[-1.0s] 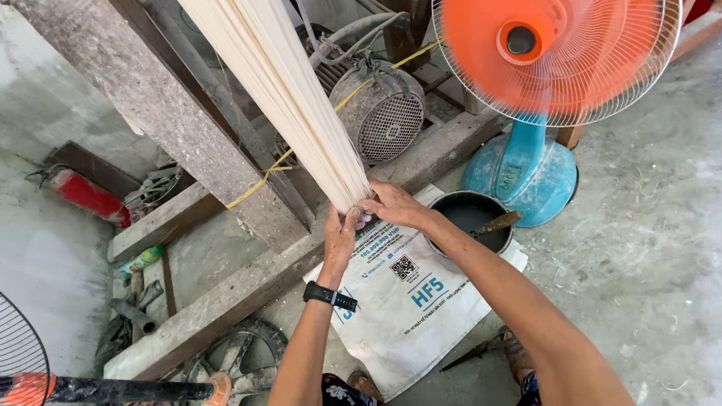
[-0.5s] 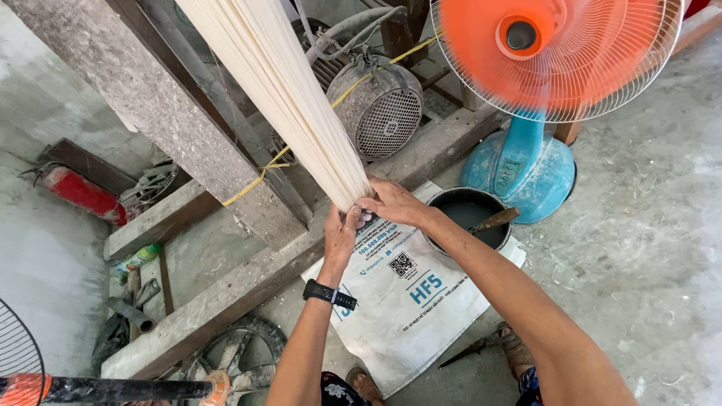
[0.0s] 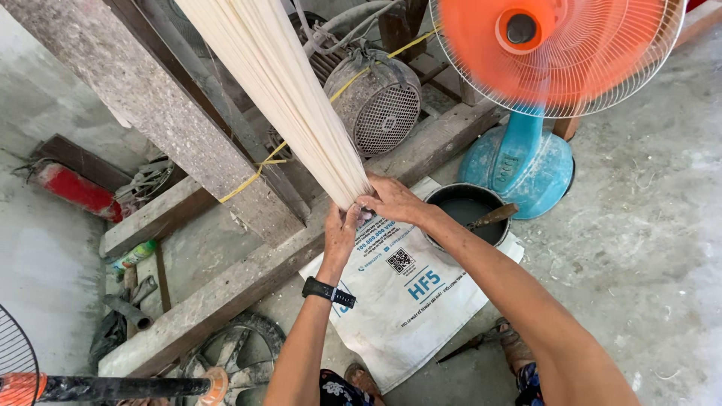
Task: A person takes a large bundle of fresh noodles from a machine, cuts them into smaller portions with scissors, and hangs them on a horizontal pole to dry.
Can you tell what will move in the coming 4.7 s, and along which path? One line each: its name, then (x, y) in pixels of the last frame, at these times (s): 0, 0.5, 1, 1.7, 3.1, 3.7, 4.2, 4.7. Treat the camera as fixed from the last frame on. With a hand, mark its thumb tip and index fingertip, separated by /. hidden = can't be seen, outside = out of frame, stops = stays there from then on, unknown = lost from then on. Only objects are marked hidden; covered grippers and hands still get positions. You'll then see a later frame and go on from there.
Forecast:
bundle of long pale noodles: (292, 98) (294, 101) (294, 102) (295, 105) (301, 109) (303, 113) (300, 115) (305, 119)
left hand: (354, 202)/(351, 198) (354, 202)/(351, 199) (358, 205)/(353, 200) (365, 209)/(360, 208) (367, 211)/(361, 207) (371, 213)/(364, 211) (368, 212)/(362, 212) (369, 217)/(358, 200)
right hand: (356, 195)/(359, 188) (359, 200)/(363, 190) (360, 201)/(365, 191) (361, 202)/(363, 190) (365, 207)/(370, 194) (366, 209)/(369, 191) (365, 209)/(370, 197) (370, 215)/(372, 197)

